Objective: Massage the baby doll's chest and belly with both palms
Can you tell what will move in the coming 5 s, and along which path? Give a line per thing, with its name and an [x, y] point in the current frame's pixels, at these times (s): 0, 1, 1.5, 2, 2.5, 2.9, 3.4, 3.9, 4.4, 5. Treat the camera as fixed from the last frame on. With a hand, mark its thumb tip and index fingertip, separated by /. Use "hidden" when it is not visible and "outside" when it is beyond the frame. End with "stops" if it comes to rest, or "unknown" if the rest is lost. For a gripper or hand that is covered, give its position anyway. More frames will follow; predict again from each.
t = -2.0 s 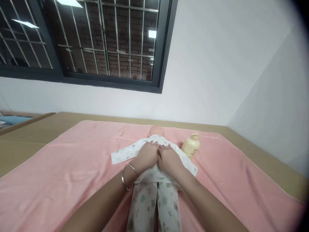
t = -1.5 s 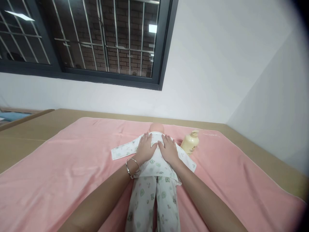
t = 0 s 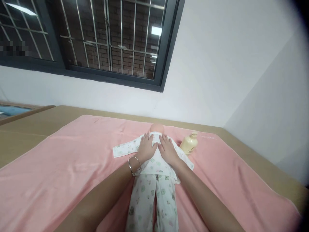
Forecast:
left hand: [156, 143]/[152, 135] [155, 146]/[157, 141] [156, 143]/[151, 135] [157, 142]/[157, 135] [158, 143]/[154, 134] [155, 142]/[154, 135] [156, 144]/[157, 141] [154, 144]/[155, 144] [153, 144]/[155, 144] [168, 147]/[167, 147]
right hand: [159, 144]/[160, 136] [156, 153]/[153, 141] [161, 142]/[162, 136] [159, 142]/[157, 136] [160, 141]/[162, 135] [160, 142]/[161, 135] [160, 143]/[159, 135] [159, 144]/[157, 138] [159, 144]/[157, 137] [171, 148]/[168, 151]

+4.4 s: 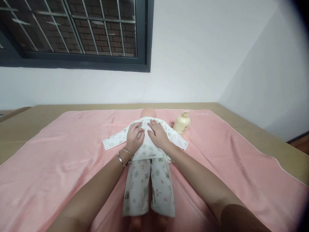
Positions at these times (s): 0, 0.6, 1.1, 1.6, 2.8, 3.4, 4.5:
left hand: [142, 131]/[144, 132] [156, 132]/[155, 133] [161, 136]/[158, 136] [163, 151]/[160, 149] [160, 162]/[158, 164] [173, 147]/[173, 146] [171, 110]/[177, 114]
right hand: [149, 131]/[146, 124] [160, 132]/[157, 136] [165, 135]/[161, 139] [170, 145]/[169, 153] [171, 160]/[176, 166] [192, 123]/[194, 129] [186, 116]/[180, 115]

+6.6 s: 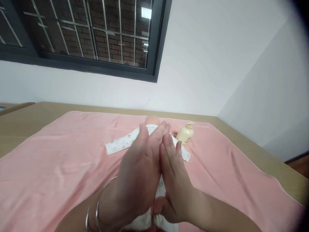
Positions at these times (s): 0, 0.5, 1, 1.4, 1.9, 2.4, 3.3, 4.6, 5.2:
left hand: [146, 125]/[168, 118] [153, 125]/[155, 121] [143, 126]/[147, 127] [145, 127]/[149, 127] [147, 128]/[150, 128] [147, 129]/[148, 127] [154, 133]/[151, 127] [151, 133]/[148, 129] [153, 134]/[153, 130]
right hand: [149, 207]/[169, 148] [168, 141]/[164, 123] [149, 138]/[146, 130] [150, 137]/[154, 129] [152, 136]/[157, 129] [154, 132]/[155, 127] [155, 133]/[155, 127] [154, 132]/[153, 129] [152, 134]/[149, 129]

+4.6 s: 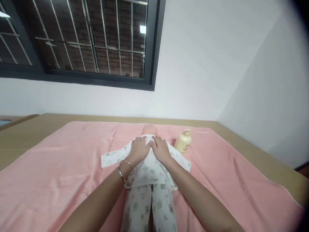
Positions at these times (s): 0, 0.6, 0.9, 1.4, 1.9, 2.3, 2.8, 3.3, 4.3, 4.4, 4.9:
left hand: [149, 142]/[147, 137] [150, 142]/[150, 138] [147, 140]/[144, 136] [150, 151]/[153, 148] [148, 141]/[144, 136] [150, 146]/[153, 144] [150, 142]/[144, 135] [150, 142]/[146, 139] [151, 146]/[153, 143] [150, 147]/[155, 146] [150, 142]/[145, 136]
right hand: [152, 140]/[151, 137] [149, 142]/[147, 137] [155, 139]/[154, 135] [151, 150]/[150, 141] [158, 139]/[156, 137] [154, 146]/[150, 146] [154, 142]/[156, 135] unknown

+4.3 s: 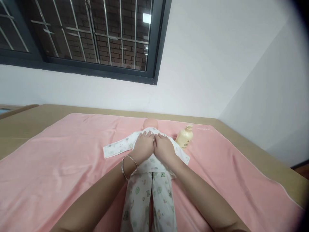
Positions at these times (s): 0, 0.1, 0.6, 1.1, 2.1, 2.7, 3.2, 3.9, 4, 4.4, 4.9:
left hand: [152, 140]/[155, 137] [152, 140]/[156, 140] [151, 136]/[146, 130] [148, 134]/[149, 131] [145, 136]/[149, 135] [148, 135]/[146, 129] [148, 135]/[147, 130] [148, 135]/[147, 130] [147, 135]/[147, 130] [146, 136]/[147, 134] [148, 137]/[150, 133]
right hand: [155, 140]/[153, 138] [155, 140]/[151, 139] [155, 136]/[156, 130] [154, 135]/[152, 132] [154, 138]/[152, 133] [154, 137]/[154, 130] stops

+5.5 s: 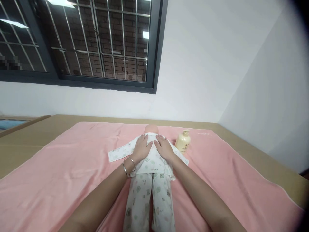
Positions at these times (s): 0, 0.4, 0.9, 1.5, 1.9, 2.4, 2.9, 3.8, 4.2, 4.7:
left hand: [151, 141]/[148, 136] [150, 148]/[151, 140] [151, 142]/[145, 135] [151, 143]/[151, 138] [150, 141]/[148, 136] [150, 141]/[148, 136] [150, 142]/[148, 136] [147, 141]/[148, 136] [147, 140]/[148, 136] [155, 144]/[151, 137]
right hand: [155, 141]/[154, 136] [152, 149]/[152, 139] [156, 139]/[159, 136] [154, 146]/[150, 138] [154, 141]/[155, 136] [154, 141]/[155, 135] [154, 141]/[155, 136] [150, 144]/[150, 137] [151, 144]/[152, 136] [156, 138]/[155, 132]

